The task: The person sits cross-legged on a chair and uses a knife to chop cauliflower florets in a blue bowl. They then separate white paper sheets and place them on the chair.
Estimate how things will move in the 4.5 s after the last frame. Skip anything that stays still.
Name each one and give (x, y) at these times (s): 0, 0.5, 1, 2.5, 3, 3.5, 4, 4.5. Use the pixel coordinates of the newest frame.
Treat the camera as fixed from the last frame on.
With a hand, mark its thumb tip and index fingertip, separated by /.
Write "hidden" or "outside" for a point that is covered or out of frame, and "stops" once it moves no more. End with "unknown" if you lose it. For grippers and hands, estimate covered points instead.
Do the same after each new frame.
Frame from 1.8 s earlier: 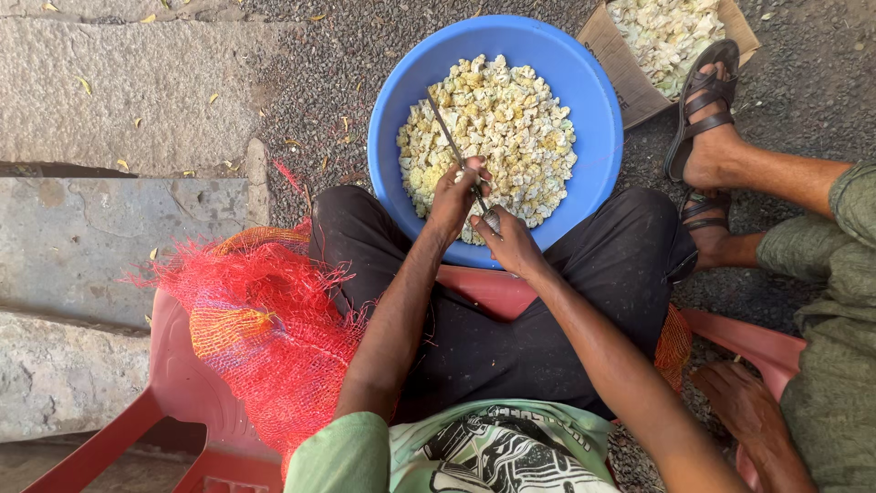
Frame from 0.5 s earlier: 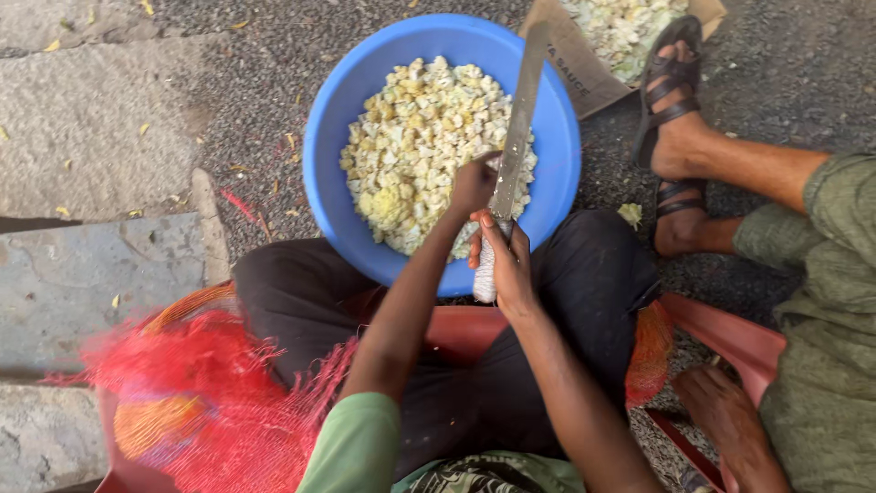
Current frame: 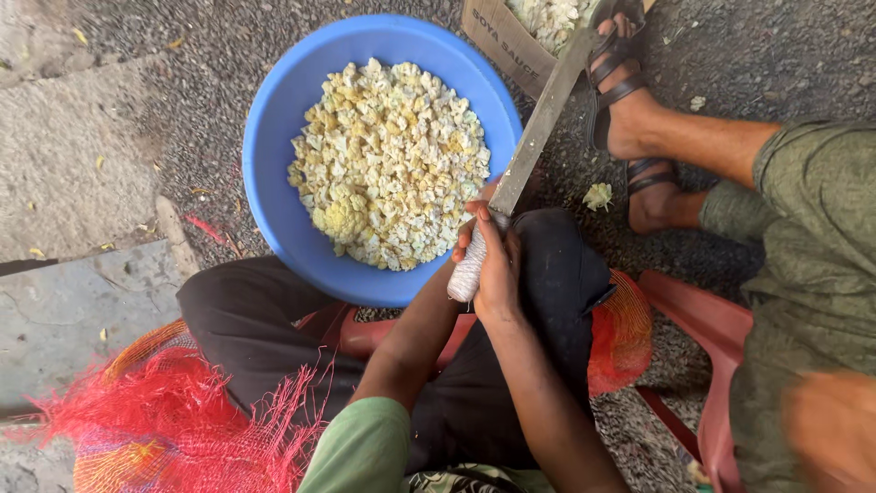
long knife with white wrapped handle: (521, 162) (520, 162) (482, 162) (375, 181) (334, 239) (357, 195) (405, 191) (579, 97)
medium cauliflower floret: hidden hidden (356, 196) (377, 230) (352, 252) (378, 238) (402, 230) (372, 227)
left hand: (525, 204)/(509, 194) (515, 201)/(508, 179) (379, 215)/(335, 191) (350, 217)/(370, 203) (325, 230)/(353, 222) (361, 226)/(393, 215) (386, 228)/(401, 202) (359, 222)/(371, 198)
right hand: (483, 212)/(468, 210) (479, 214)/(465, 210) (454, 216)/(445, 215) (396, 256)/(402, 240) (370, 296)/(378, 276) (380, 273)/(387, 262) (395, 249)/(401, 240) (555, 102)/(552, 96)

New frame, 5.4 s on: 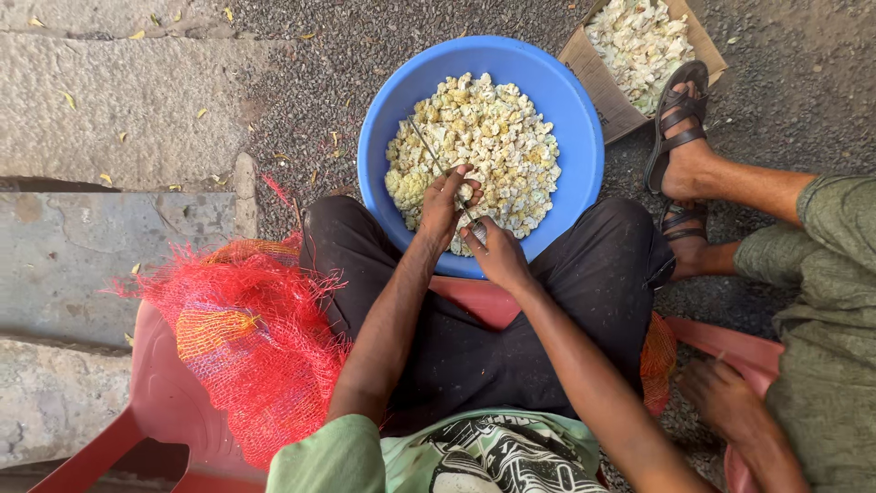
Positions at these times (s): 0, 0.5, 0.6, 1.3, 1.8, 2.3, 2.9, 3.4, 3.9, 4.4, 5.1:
long knife with white wrapped handle: (446, 181) (516, 161) (528, 157) (457, 196) (499, 169) (490, 162) (545, 160) (489, 152) (444, 175) (487, 164) (505, 139)
large cauliflower chunk: (407, 186) (407, 186) (407, 186) (407, 186) (407, 186) (418, 187) (484, 181) (448, 193) (443, 194) (450, 194) (465, 207)
medium cauliflower floret: (464, 193) (491, 191) (497, 186) (457, 185) (475, 179) hidden hidden hidden hidden hidden hidden
left hand: (461, 169)/(473, 167) (490, 201)/(499, 169) (486, 202)/(494, 169) (455, 167)/(459, 157) (428, 146)/(457, 146) (411, 193)/(402, 175) (487, 218)/(476, 188) (430, 166)/(440, 161) (456, 180)/(458, 164) (445, 165)/(453, 159) (474, 196)/(482, 176)
right hand: (463, 232)/(476, 224) (498, 200)/(492, 208) (507, 192)/(498, 203) (462, 231)/(475, 232) (494, 206)/(480, 219) (487, 198)/(475, 207) (513, 186)/(515, 186) (485, 210)/(483, 202) (468, 216)/(481, 213) (478, 217)/(486, 206) (498, 188)/(495, 198)

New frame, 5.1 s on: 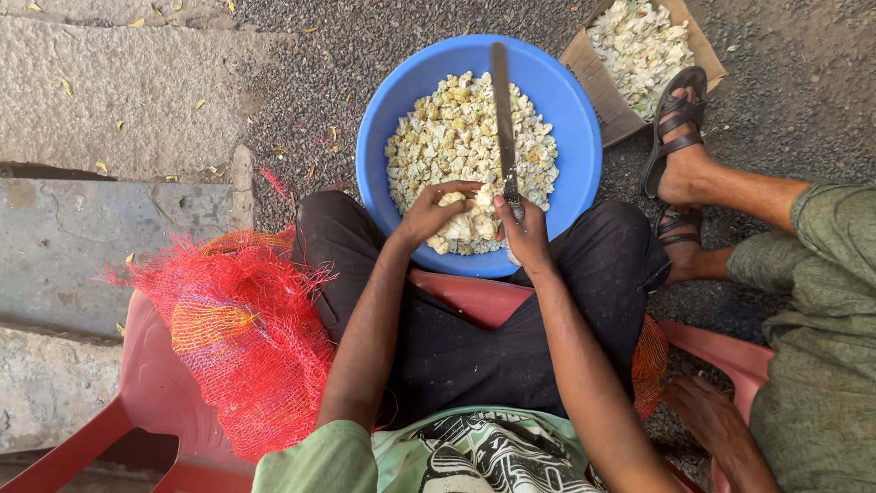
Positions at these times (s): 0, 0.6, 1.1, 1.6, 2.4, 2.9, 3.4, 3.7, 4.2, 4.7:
long knife with white wrapped handle: (506, 151) (497, 160) (460, 177) (455, 167) (473, 161) (427, 155) (446, 143) (466, 132) (440, 191) (446, 183)
small cauliflower floret: hidden hidden hidden hidden hidden (415, 188) (420, 187) (463, 185) (441, 189) (450, 187)
left hand: (473, 206)/(482, 187) (472, 195)/(471, 170) (473, 203)/(466, 178) (470, 189)/(473, 184) (427, 173)/(414, 164) (419, 181)/(415, 174) (416, 178)/(409, 172) (452, 175)/(466, 167) (398, 172)/(438, 176) (429, 167)/(449, 161)
right hand: (498, 199)/(494, 209) (492, 210)/(492, 213) (479, 226)/(490, 219) (468, 225)/(474, 215) (460, 200)/(473, 184) (435, 194)/(446, 174) (428, 188)/(441, 185) (455, 190)/(466, 172) (450, 236)/(461, 234) (450, 237)/(453, 240)

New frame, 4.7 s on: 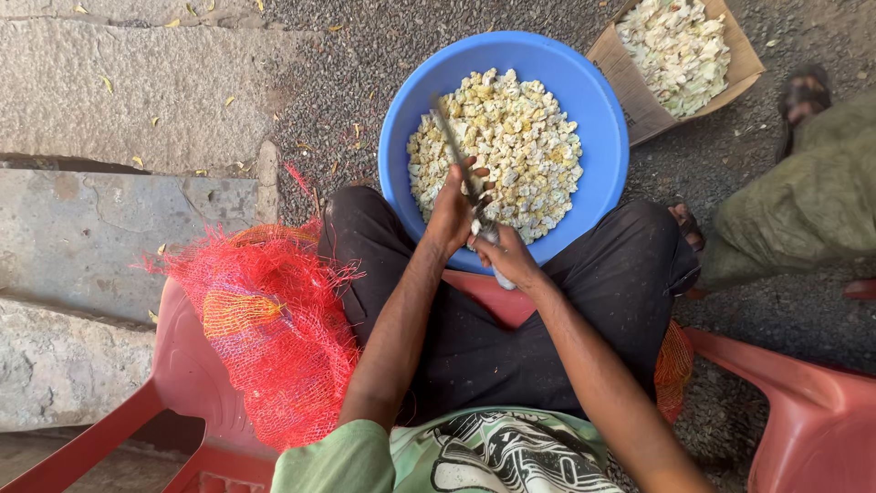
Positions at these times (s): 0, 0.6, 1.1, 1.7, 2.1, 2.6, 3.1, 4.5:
long knife with white wrapped handle: (468, 185) (554, 156) (500, 192) (477, 195) (498, 175) (467, 194) (481, 180) (533, 159)
small cauliflower floret: hidden (482, 195) (475, 195) (477, 204) (475, 190) (460, 187) (464, 185) hidden
left hand: (452, 169)/(472, 162) (491, 195)/(492, 184) (448, 168)/(482, 177) (477, 177)/(479, 191) (476, 181)/(475, 151) (435, 171)/(468, 180) (474, 168)/(479, 162) (470, 192)/(472, 166)
right hand: (471, 239)/(474, 242) (534, 174)/(536, 183) (492, 229)/(499, 230) (476, 236)/(487, 236) (486, 216)/(486, 227) (472, 237)/(479, 235) (477, 230)/(479, 238) (506, 203)/(503, 192)

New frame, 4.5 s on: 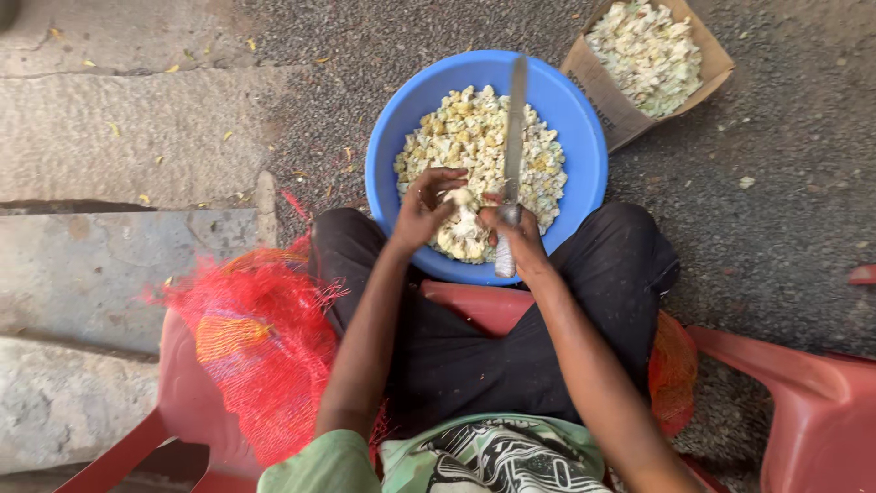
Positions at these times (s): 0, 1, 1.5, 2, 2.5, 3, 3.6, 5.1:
long knife with white wrapped handle: (512, 167) (454, 208) (444, 204) (503, 192) (510, 188) (502, 183) (494, 186) (484, 185)
white stemmed cauliflower floret: hidden hidden hidden hidden hidden (447, 187) (460, 196) (476, 197)
left hand: (452, 203)/(452, 178) (457, 196)/(468, 191) (451, 200)/(463, 192) (454, 195)/(476, 186) (485, 205)/(492, 188) (458, 182)/(452, 175) (447, 184)/(463, 180) (466, 191)/(476, 180)
right hand: (488, 212)/(486, 201) (475, 246)/(486, 244) (473, 245)/(483, 240) (481, 237)/(498, 224) (493, 216)/(502, 215) (483, 225)/(501, 215) (482, 223)/(483, 228) (478, 238)/(482, 236)

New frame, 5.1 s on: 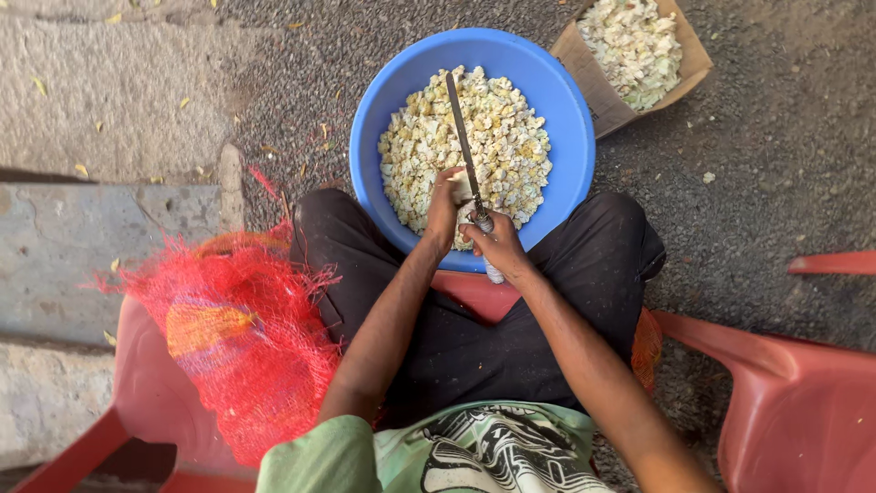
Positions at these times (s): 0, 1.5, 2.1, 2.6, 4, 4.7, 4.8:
long knife with white wrapped handle: (471, 175) (501, 181) (489, 160) (495, 186) (458, 185) (468, 178) (474, 173)
white stemmed cauliflower floret: (460, 188) (479, 199) (481, 203) (444, 186) (454, 183) stops
left hand: (451, 182)/(460, 171) (487, 204)/(477, 189) (485, 210)/(480, 192) (437, 178)/(435, 168) (435, 165)/(462, 165) (451, 173)/(465, 161) (452, 175)/(459, 157)
right hand: (464, 228)/(468, 227) (486, 215)/(498, 206) (482, 214)/(496, 201) (485, 206)/(501, 194) (460, 222)/(466, 232) (469, 213)/(461, 227) (476, 210)/(466, 224)

